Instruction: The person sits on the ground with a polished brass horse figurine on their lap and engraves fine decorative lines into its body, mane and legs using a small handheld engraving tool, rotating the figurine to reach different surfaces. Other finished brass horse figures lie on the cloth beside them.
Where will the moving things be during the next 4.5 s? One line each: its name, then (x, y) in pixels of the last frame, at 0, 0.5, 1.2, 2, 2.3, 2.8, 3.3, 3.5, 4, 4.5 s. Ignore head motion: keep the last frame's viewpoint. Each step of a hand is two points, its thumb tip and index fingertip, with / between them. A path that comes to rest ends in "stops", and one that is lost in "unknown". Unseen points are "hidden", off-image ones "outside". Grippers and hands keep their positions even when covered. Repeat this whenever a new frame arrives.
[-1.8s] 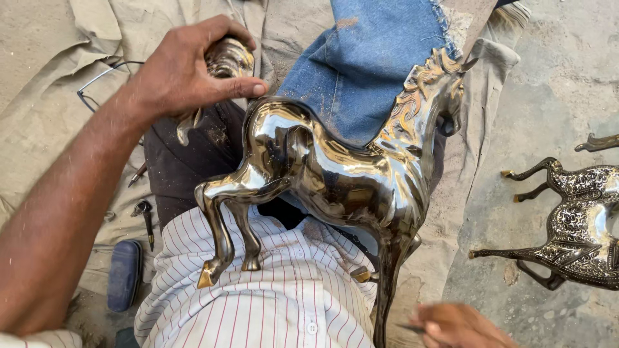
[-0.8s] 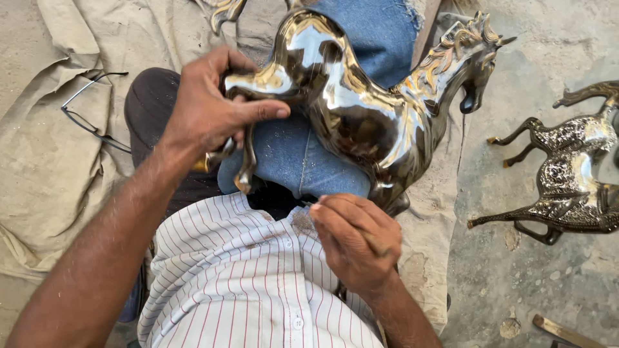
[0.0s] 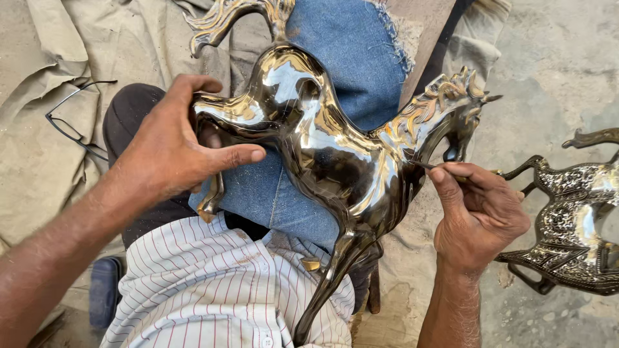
polished brass horse figurine: (339, 162) (345, 156) (334, 160) (335, 157) (332, 155) stops
small engraving tool: (455, 175) (455, 177) (447, 194) (451, 181) (450, 179) (449, 181) (447, 201) (446, 199) (445, 201) (442, 209)
left hand: (256, 152)/(217, 85) (255, 125)/(219, 83) (247, 133)/(218, 83) (243, 133)/(218, 89) (247, 134)/(218, 85) (241, 132)/(214, 86) (242, 131)/(215, 85) (241, 131)/(214, 85) (240, 132)/(214, 81) (236, 131)/(212, 84)
right hand: (438, 173)/(453, 171) (451, 175)/(465, 175) (429, 187)/(445, 184) (425, 169)/(442, 161) (420, 166)/(438, 156) (422, 171)/(436, 166) (422, 188)/(436, 186) (421, 183)/(434, 179) (416, 189)/(427, 184) (412, 196)/(425, 196)

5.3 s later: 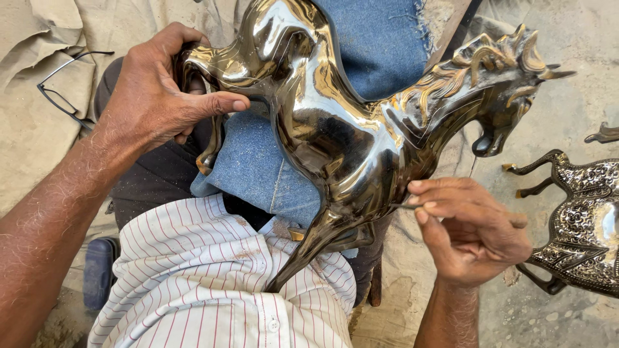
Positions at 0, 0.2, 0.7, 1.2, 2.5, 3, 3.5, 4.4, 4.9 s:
small engraving tool: (455, 213) (469, 198) (481, 165) (483, 158) (471, 179) (467, 186) (466, 192) (452, 206) (455, 206)
right hand: (423, 200)/(439, 203) (444, 183)/(455, 184) (439, 149)/(459, 144) (439, 146)/(458, 136) (437, 167)/(453, 162) (434, 175)/(449, 172) (429, 180)/(446, 178) (430, 194)/(442, 195) (429, 194)/(439, 192)

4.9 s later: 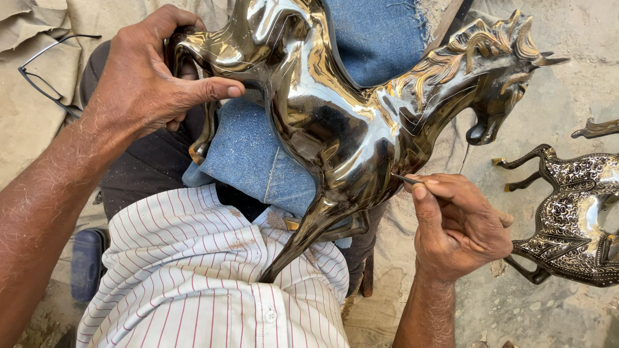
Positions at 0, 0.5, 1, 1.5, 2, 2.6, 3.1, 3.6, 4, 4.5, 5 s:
small engraving tool: (447, 195) (453, 215) (414, 242) (485, 188) (475, 168) (479, 163) (465, 181) (465, 182) (467, 188) (476, 168) (469, 182)
left hand: (233, 96)/(205, 32) (237, 99)/(206, 28) (240, 90)/(199, 40) (237, 92)/(201, 55) (235, 100)/(201, 61) (239, 99)/(197, 58) (236, 96)/(199, 54) (235, 94)/(199, 54) (238, 96)/(206, 41) (235, 95)/(202, 47) (234, 94)/(201, 48)
right hand: (422, 184)/(432, 182) (442, 205)/(454, 205) (400, 233)/(403, 229) (453, 171)/(467, 171) (437, 154)/(453, 150) (440, 147)/(455, 147) (434, 161)/(451, 160) (432, 165)/(446, 167) (436, 172)/(451, 173) (442, 144)/(455, 142) (440, 165)/(457, 164)

